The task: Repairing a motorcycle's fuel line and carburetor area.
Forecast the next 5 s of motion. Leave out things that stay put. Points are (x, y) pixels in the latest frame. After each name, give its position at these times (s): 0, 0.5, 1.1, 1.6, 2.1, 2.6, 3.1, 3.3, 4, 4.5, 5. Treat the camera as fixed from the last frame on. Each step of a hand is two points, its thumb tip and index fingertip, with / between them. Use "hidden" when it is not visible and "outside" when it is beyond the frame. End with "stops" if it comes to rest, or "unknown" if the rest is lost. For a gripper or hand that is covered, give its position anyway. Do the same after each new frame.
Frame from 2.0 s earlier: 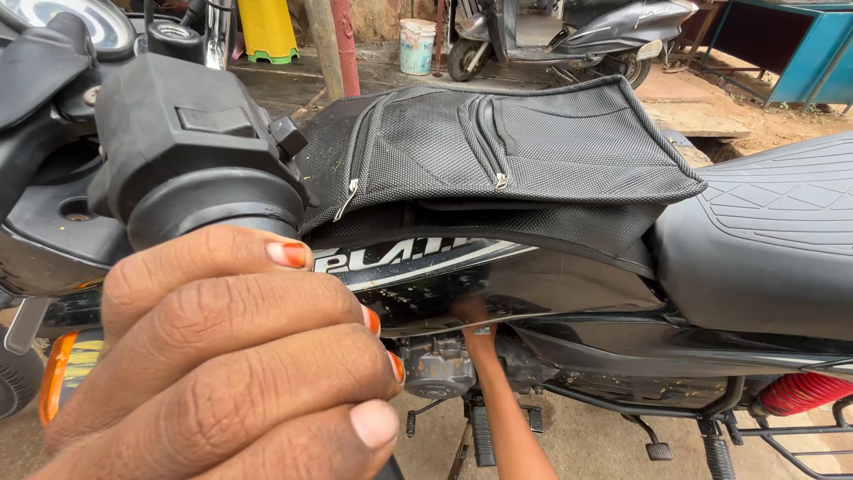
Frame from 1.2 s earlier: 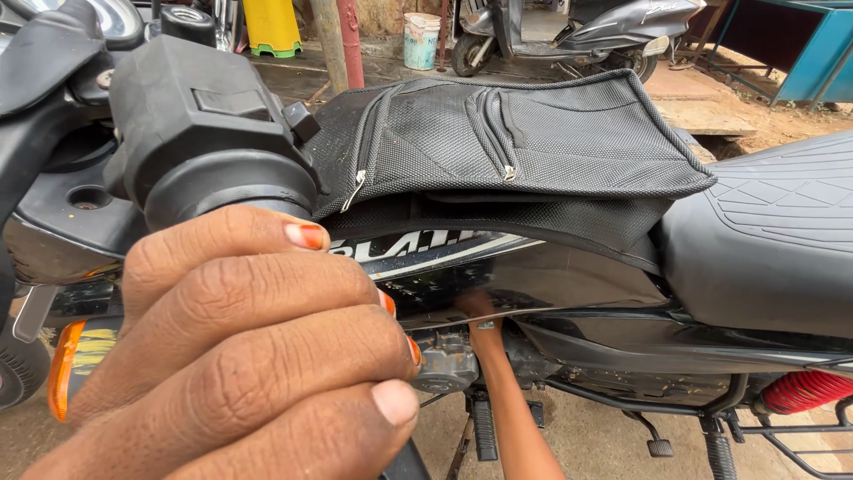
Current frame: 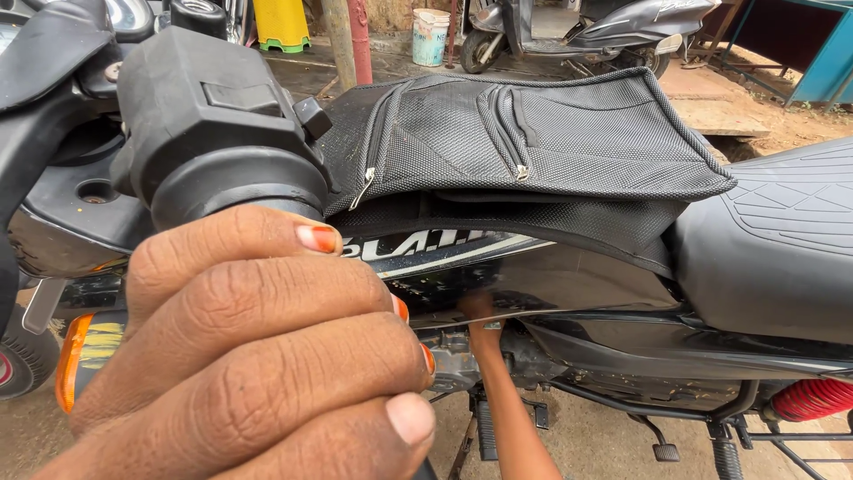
left hand: (432, 396)/(417, 413) (448, 398)/(425, 398) (456, 412)/(425, 400) (444, 414)/(421, 406) (448, 403)/(425, 397) (448, 410)/(433, 411) (448, 429)/(433, 414) (462, 433)/(433, 411) (473, 389)/(425, 398) (472, 386)/(438, 403) (461, 405)/(441, 416)

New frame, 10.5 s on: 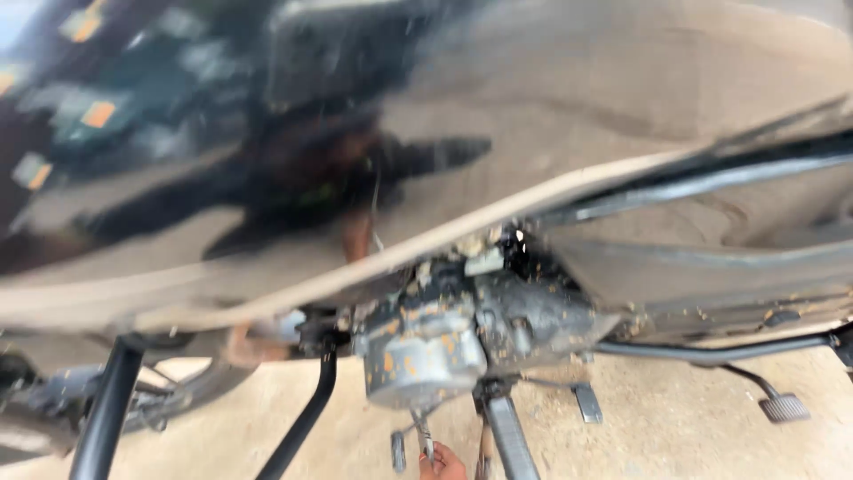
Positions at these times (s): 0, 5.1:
right hand: (424, 452)/(431, 441) (522, 298)/(496, 264)

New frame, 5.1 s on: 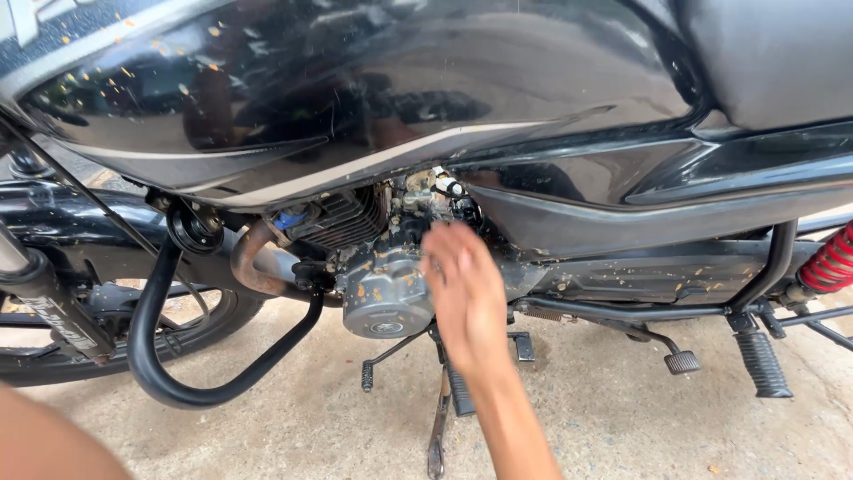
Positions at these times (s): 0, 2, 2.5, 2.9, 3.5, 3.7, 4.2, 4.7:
steel combination pliers: hidden hidden outside outside outside (407, 423) (437, 344) (454, 333)
orange fuel hose: hidden (473, 233) (477, 215) (481, 200) stops
right hand: (460, 254)/(446, 234) (475, 238)/(461, 241) (474, 266)/(468, 259) outside outside outside/(405, 426) (464, 395)/(442, 331) (469, 382)/(460, 338)

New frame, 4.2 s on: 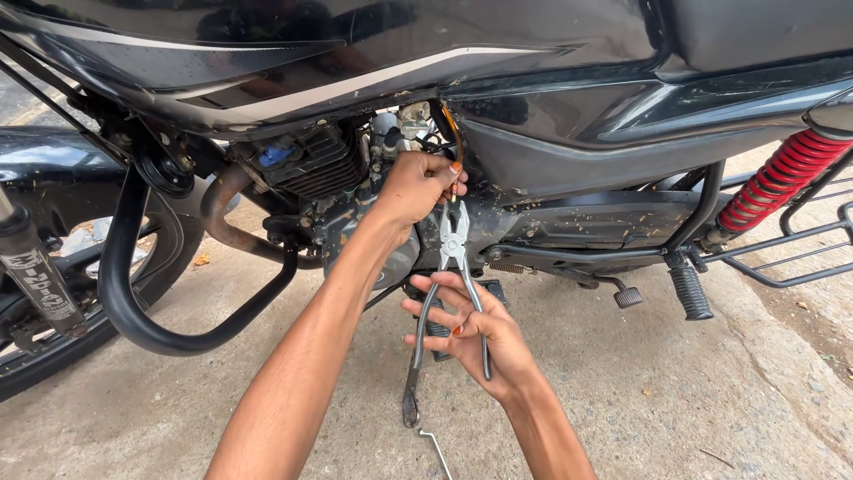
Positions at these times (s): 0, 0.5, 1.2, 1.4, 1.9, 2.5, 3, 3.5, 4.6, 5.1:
steel combination pliers: (452, 271) (461, 265) (498, 250) (501, 249) (487, 277) (487, 283) (467, 283) (466, 283) (475, 292) (474, 294)
orange fuel hose: (458, 151) (462, 150) (460, 163) (452, 163) (465, 175) (470, 165) (462, 176) (465, 185) (468, 201) (467, 207)
left hand: (459, 166)/(466, 180) (465, 168)/(471, 181) (462, 170)/(467, 176) (458, 165)/(469, 181) (472, 177)/(479, 195) (480, 171)/(487, 193) (465, 146)/(470, 149) (463, 131)/(456, 145) (460, 134)/(457, 146) (457, 136)/(458, 147)
right hand: (460, 333)/(433, 277) (459, 325)/(448, 284) (463, 313)/(459, 278) (468, 316)/(445, 288) (465, 328)/(448, 300) (478, 338)/(457, 302) (469, 342)/(445, 308) (455, 337)/(441, 310) (477, 352)/(453, 312) (472, 356)/(448, 317)

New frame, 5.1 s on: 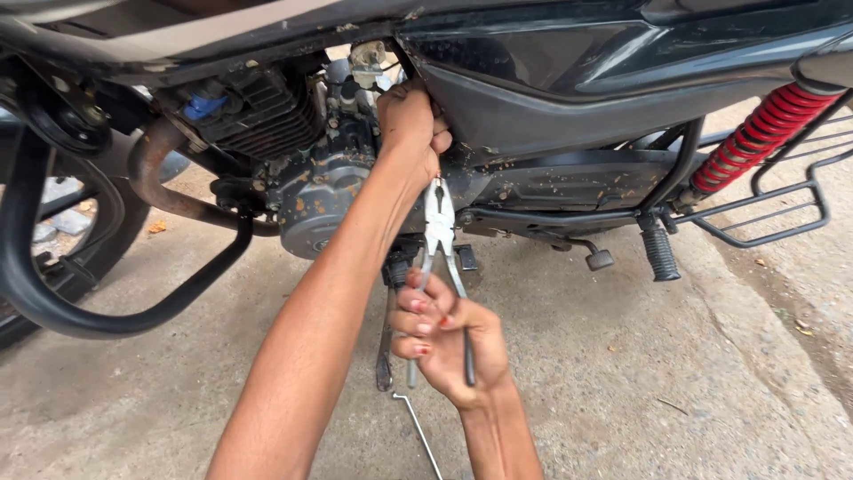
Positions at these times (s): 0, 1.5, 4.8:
left hand: (427, 82)/(428, 94) (423, 72)/(422, 96) (389, 45)/(397, 31)
right hand: (442, 321)/(416, 281) (458, 328)/(431, 284) unknown

